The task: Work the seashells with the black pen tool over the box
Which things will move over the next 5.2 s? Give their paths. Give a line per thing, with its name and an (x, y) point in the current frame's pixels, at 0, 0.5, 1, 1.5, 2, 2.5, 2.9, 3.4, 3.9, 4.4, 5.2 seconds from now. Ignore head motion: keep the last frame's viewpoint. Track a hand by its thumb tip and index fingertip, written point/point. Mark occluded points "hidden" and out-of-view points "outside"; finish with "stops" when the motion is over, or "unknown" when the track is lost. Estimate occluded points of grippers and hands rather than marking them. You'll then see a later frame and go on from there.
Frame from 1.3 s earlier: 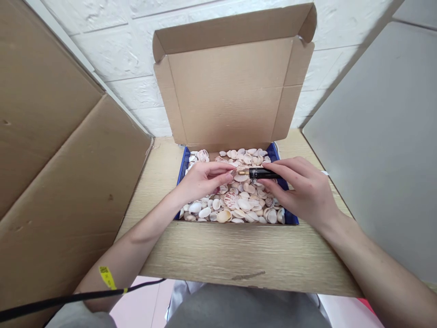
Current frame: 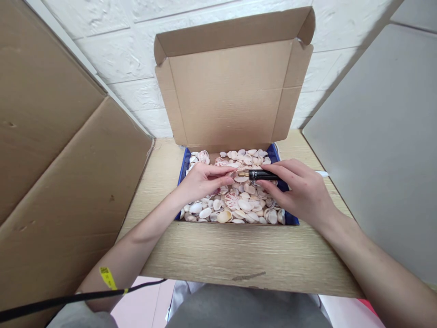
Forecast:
right hand: (259, 180)/(259, 169) (258, 181)/(260, 173) (258, 182)/(259, 173) (259, 183)/(260, 177) (259, 183)/(260, 177) (258, 183)/(259, 177) (258, 183)/(259, 177) (259, 183)/(260, 179) (259, 183)/(259, 178) (259, 183)/(260, 179) (260, 181)/(260, 171)

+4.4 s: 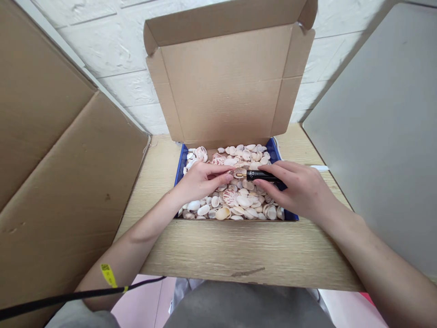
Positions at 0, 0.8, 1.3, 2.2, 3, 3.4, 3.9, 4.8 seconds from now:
right hand: (257, 179)/(258, 175) (259, 177)/(259, 167) (255, 180)/(255, 166) (257, 179)/(257, 170) (256, 180)/(257, 172) stops

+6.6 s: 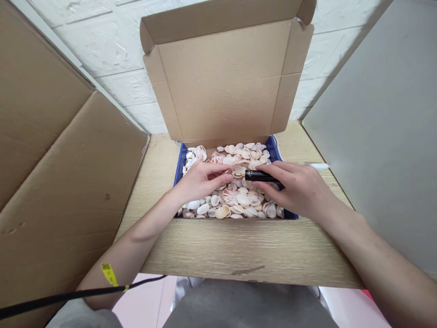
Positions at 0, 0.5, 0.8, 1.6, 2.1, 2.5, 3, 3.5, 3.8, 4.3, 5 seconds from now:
left hand: (234, 177)/(238, 170) (235, 176)/(238, 169) (232, 172)/(237, 165) (232, 171)/(237, 161) (233, 171)/(237, 164) stops
right hand: (254, 180)/(257, 173) (259, 175)/(257, 166) (258, 173)/(256, 163) (257, 176)/(255, 165) (256, 176)/(256, 167) (255, 178)/(257, 171) (258, 175)/(256, 165) (259, 173)/(258, 161) (255, 178)/(257, 165) stops

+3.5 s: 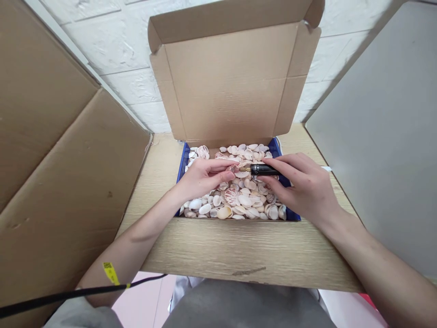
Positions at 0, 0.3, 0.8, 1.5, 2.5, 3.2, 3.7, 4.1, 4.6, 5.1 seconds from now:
right hand: (262, 174)/(262, 162) (258, 179)/(261, 166) (258, 179)/(261, 166) (259, 179)/(258, 169) (258, 181)/(257, 173) (258, 181)/(259, 173) (259, 178)/(260, 167) stops

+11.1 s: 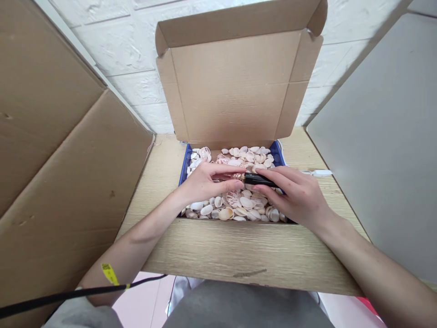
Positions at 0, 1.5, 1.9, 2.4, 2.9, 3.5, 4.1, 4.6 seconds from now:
black pen tool with gold tip: (259, 179) (265, 174) (266, 174) (265, 175) (265, 177) (265, 172) (265, 176) (265, 176)
left hand: (243, 185)/(248, 170) (236, 165)/(240, 165) (238, 166)/(241, 166) (238, 167)/(241, 168) (239, 172)/(241, 173) (238, 168)/(241, 170) stops
right hand: (256, 184)/(254, 172) (261, 179)/(263, 168) (260, 179)/(263, 168) (261, 179)/(261, 169) (259, 181)/(259, 172) (263, 178)/(260, 167) (259, 181)/(261, 171) (260, 180)/(260, 171)

